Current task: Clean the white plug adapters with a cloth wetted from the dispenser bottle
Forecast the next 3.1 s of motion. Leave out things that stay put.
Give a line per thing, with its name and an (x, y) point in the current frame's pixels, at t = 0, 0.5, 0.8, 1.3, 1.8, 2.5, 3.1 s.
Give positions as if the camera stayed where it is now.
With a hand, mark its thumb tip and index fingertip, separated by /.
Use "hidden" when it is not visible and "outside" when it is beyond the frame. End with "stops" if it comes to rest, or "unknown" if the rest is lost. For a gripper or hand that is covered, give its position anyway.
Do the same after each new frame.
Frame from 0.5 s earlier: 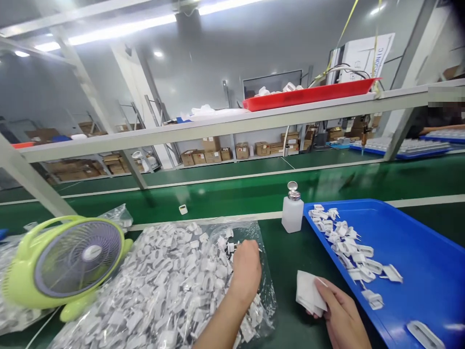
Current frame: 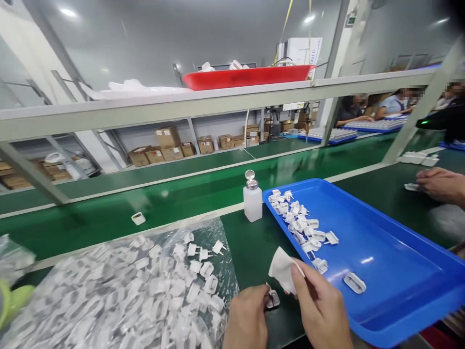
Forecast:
white cleaning cloth: (283, 269) (304, 289) (278, 296) (280, 299) (281, 300) (287, 303) (280, 300)
white plug adapter: (272, 299) (265, 293) (264, 297) (266, 298) (264, 299) (264, 298) (263, 295)
left hand: (257, 294)/(274, 294) (264, 302)/(257, 276) (256, 301)/(266, 289) (254, 303)/(267, 291) (256, 302)/(265, 289) (255, 302)/(264, 289) (256, 303)/(263, 292)
right hand: (292, 270)/(283, 263) (311, 314)/(304, 280) (286, 316)/(272, 285) (284, 319)/(273, 287) (285, 325)/(282, 289) (289, 326)/(285, 290) (283, 326)/(276, 294)

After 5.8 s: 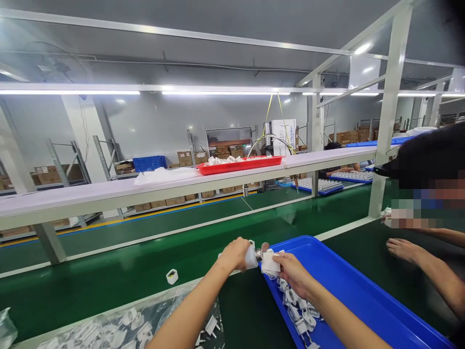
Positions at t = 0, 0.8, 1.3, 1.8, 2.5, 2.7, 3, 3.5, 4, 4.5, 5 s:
white cleaning cloth: (271, 263) (266, 269) (265, 270) (265, 272) (270, 266) (275, 270) (282, 306) outside outside outside outside
white dispenser bottle with metal cap: (247, 256) (233, 261) (232, 261) (231, 262) (250, 270) stops
left hand: (250, 264)/(248, 256) (246, 270)/(245, 261) (246, 269)/(246, 259) (245, 269)/(245, 259) (258, 264)/(254, 259) (258, 262)/(255, 257) (254, 276)/(246, 250) outside outside stops
right hand: (268, 250)/(267, 250) (263, 254)/(260, 254) (262, 254)/(259, 255) (262, 255)/(259, 255) (269, 252)/(266, 252) (274, 258)/(271, 259) (282, 293)/(275, 293) outside outside outside outside

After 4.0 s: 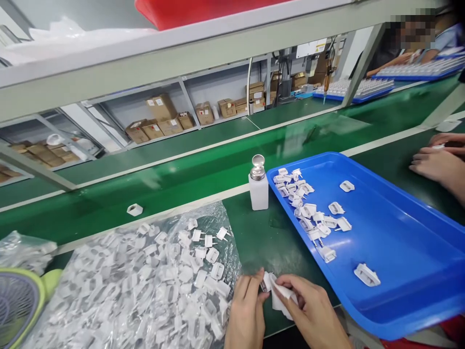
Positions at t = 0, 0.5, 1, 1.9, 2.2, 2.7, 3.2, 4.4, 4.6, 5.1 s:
right hand: (277, 287)/(274, 290) (277, 283)/(277, 294) (274, 283)/(276, 294) (272, 288)/(274, 298) (273, 284)/(275, 297) (273, 284)/(275, 298) (271, 283)/(275, 296) (273, 283)/(277, 300) stops

